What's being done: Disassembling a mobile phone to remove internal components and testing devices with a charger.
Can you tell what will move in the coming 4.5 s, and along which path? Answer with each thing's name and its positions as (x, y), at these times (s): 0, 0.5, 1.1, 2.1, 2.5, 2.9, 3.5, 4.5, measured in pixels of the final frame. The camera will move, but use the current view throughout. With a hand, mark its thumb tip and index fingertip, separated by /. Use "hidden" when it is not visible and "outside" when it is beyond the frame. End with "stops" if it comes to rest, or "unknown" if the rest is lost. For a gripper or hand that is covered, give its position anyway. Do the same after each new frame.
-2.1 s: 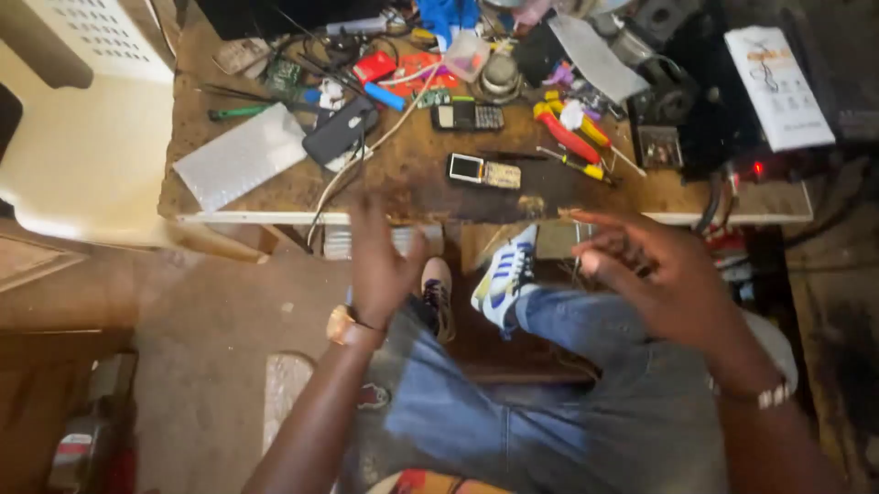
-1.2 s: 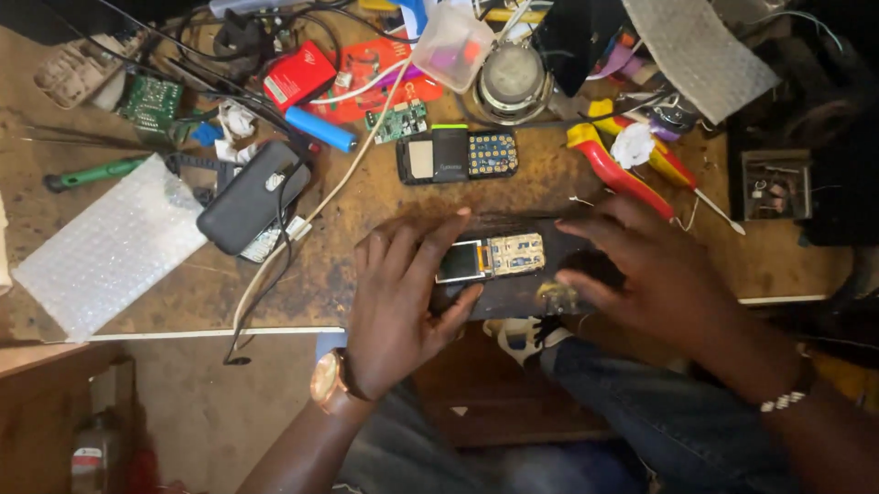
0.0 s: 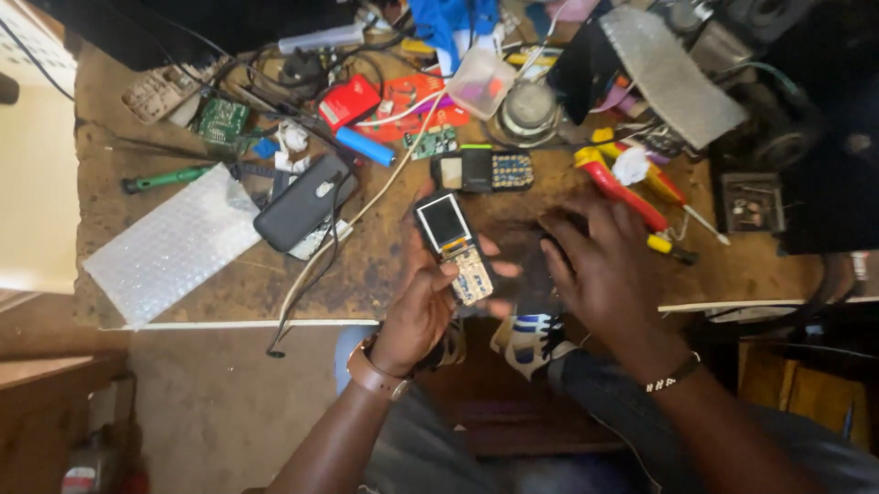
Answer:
black plastic phone frame: (453, 244) (463, 257) (469, 262) (481, 252) (500, 252) (500, 243) (497, 226) (518, 333)
phone circuit board with attached screen: (460, 258) (464, 274) (460, 280) (444, 277) (455, 283) (453, 282) (466, 276) (511, 300)
silver-white keypad membrane: (468, 274) (465, 290) (460, 297) hidden hidden hidden hidden (513, 296)
black curved tweezers: (525, 249) (515, 268) (501, 278) (519, 264) (535, 270) hidden hidden (573, 280)
left hand: (453, 267)/(429, 191) (453, 258)/(470, 220) (452, 260)/(471, 238) (425, 283)/(484, 224) (443, 289)/(484, 246) (441, 278)/(490, 267) (444, 280)/(505, 227) (495, 315)/(508, 296)
right hand: (545, 243)/(544, 219) (534, 274)/(516, 260) (511, 286)/(501, 278) (528, 275)/(522, 257) (512, 292)/(538, 237) (535, 278)/(544, 233) (482, 322)/(472, 283) (537, 286)/(521, 269)

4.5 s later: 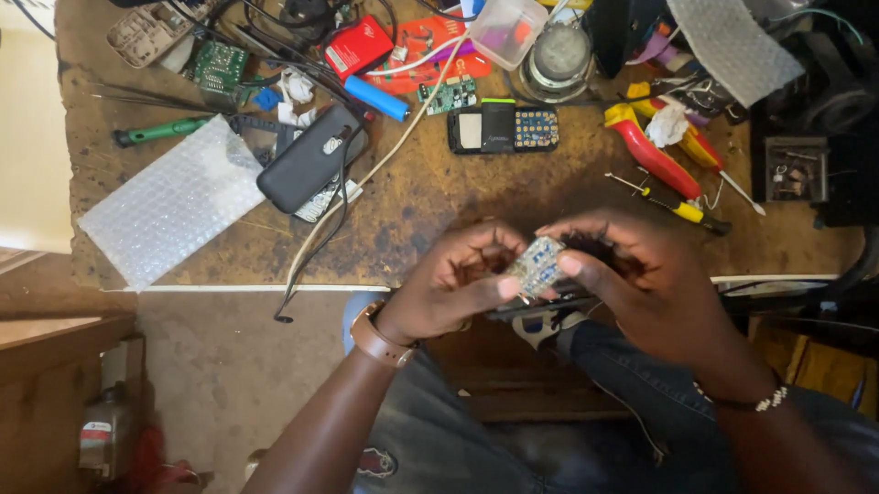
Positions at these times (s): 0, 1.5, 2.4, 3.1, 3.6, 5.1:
black plastic phone frame: (543, 306) (543, 284) hidden (505, 275) hidden hidden
phone circuit board with attached screen: (534, 270) (535, 245) (535, 248) (517, 237) (527, 242) (529, 244)
silver-white keypad membrane: (537, 266) (538, 240) (538, 242) (519, 231) (530, 236) (532, 240)
black curved tweezers: (604, 251) (609, 237) (596, 241) (582, 251) (572, 259) (584, 249)
left hand: (519, 286)/(533, 266) (537, 270)/(551, 250) (536, 269)/(548, 251) (521, 255)/(533, 242) (526, 256)/(541, 245) (525, 257)/(545, 249)
right hand: (564, 256)/(546, 238) (569, 229)/(581, 220) (566, 233)/(575, 228) (541, 253)/(542, 216) (555, 248)/(555, 237) (548, 235)/(560, 234)

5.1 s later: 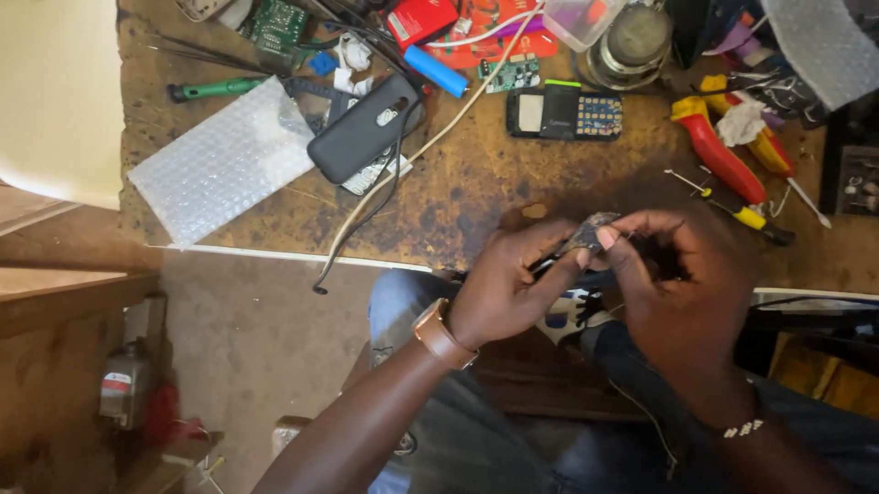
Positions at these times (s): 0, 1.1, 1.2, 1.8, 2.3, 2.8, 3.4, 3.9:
phone circuit board with attached screen: (586, 237) (587, 225) (585, 221) (583, 225) (583, 230) (576, 222) (572, 223) (565, 221)
silver-white keypad membrane: (591, 233) (575, 239) (570, 246) (572, 253) (590, 255) (589, 255) (668, 186) (475, 97)
black curved tweezers: (646, 247) (597, 271) (591, 279) (624, 263) (644, 246) (642, 250) (566, 148) (504, 66)
left hand: (586, 251)/(603, 244) (574, 247)/(599, 243) (571, 247)/(594, 232) (560, 229)/(596, 225) (565, 233)/(591, 226) (556, 225)/(544, 262) (551, 220)/(580, 226) (540, 214)/(536, 249)
right hand: (607, 229)/(621, 229) (600, 255)/(579, 245) (608, 269)/(576, 259) (594, 255)/(592, 246) (623, 247)/(621, 246) (616, 255)/(613, 253) (689, 173)/(703, 149) (472, 90)/(483, 89)

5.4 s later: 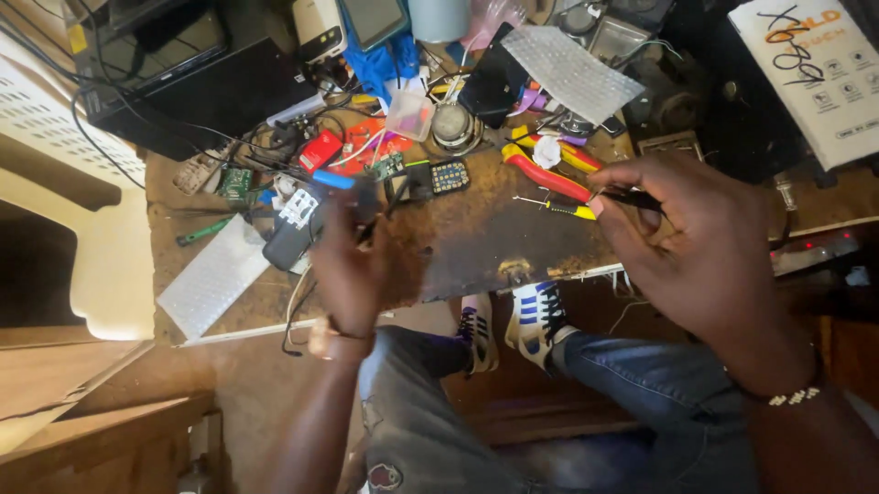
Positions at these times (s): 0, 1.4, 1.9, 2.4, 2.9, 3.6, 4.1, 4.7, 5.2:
black plastic phone frame: (385, 213) (439, 219) (436, 226) stops
black curved tweezers: (630, 198) (504, 288) (497, 343) (496, 275) (497, 265) (490, 276) (494, 266) stops
left hand: (375, 221)/(361, 198) (464, 277)/(455, 239) (456, 264)/(445, 252) stops
right hand: (603, 200)/(597, 182) (486, 289)/(467, 268) (502, 370)/(487, 285) (493, 274)/(477, 256) (489, 267)/(476, 253) (487, 274)/(477, 255) (484, 263)/(476, 253) stops

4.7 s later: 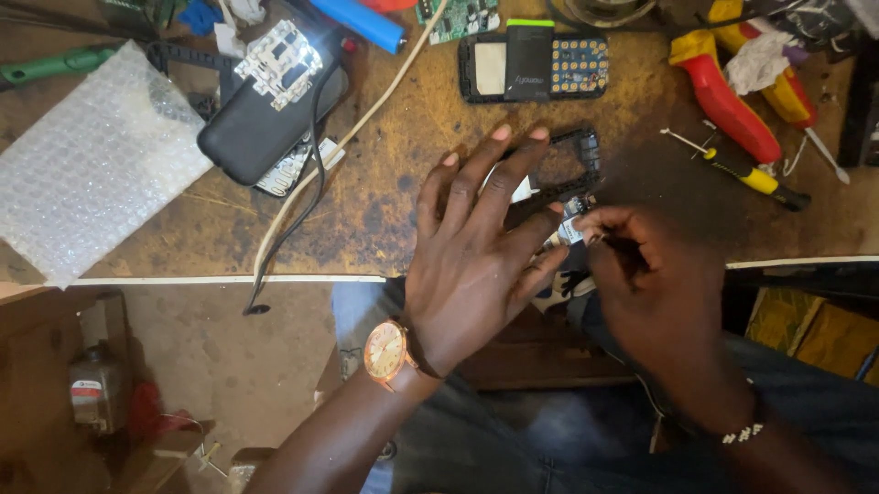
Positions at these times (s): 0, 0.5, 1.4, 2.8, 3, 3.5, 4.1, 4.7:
black curved tweezers: (614, 243) (610, 236) (617, 216) (607, 210) (605, 213) (618, 230) (600, 253) (614, 228)
right hand: (599, 243)/(583, 223) (591, 235)/(589, 220) (592, 226)/(599, 210) (591, 223)/(600, 206) (589, 227)/(598, 212) (598, 231)/(595, 211) (580, 258)/(580, 220) (582, 230)/(598, 216)

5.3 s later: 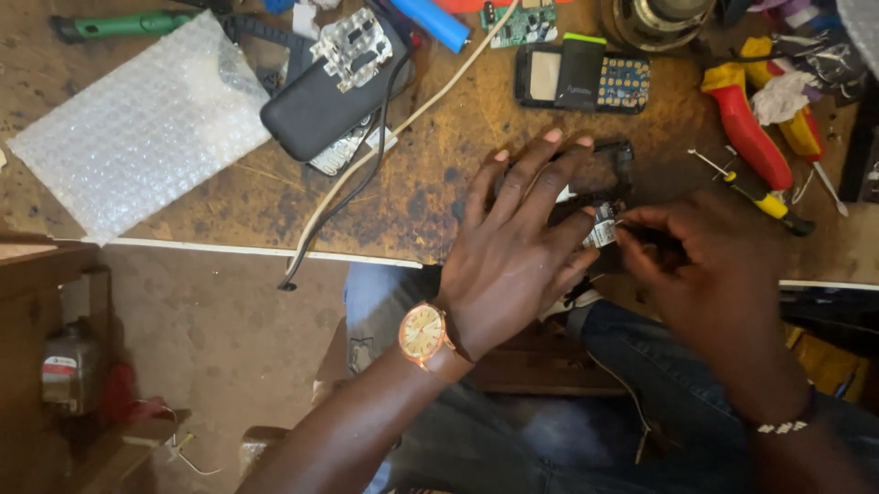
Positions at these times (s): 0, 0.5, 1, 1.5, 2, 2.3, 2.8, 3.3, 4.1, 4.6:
black curved tweezers: (646, 236) (628, 227) (631, 237) (625, 263) (639, 239) (629, 230) (634, 246) (631, 255) (622, 236) (626, 241)
left hand: (594, 245)/(582, 225) (596, 246)/(582, 227) (598, 236)/(582, 225) (597, 236)/(579, 227) (598, 241)/(583, 222) (595, 238)/(580, 224) (600, 235)/(580, 225) (621, 251)/(608, 223) (623, 244)/(602, 226) (622, 245)/(601, 225)
right hand: (622, 234)/(630, 217) (617, 238)/(627, 215) (624, 258)/(627, 242) (619, 268)/(624, 217) (614, 236)/(628, 221) (622, 234)/(628, 216) (618, 256)/(623, 239) (615, 251)/(596, 210) (626, 243)/(613, 228) (631, 245)/(611, 235)

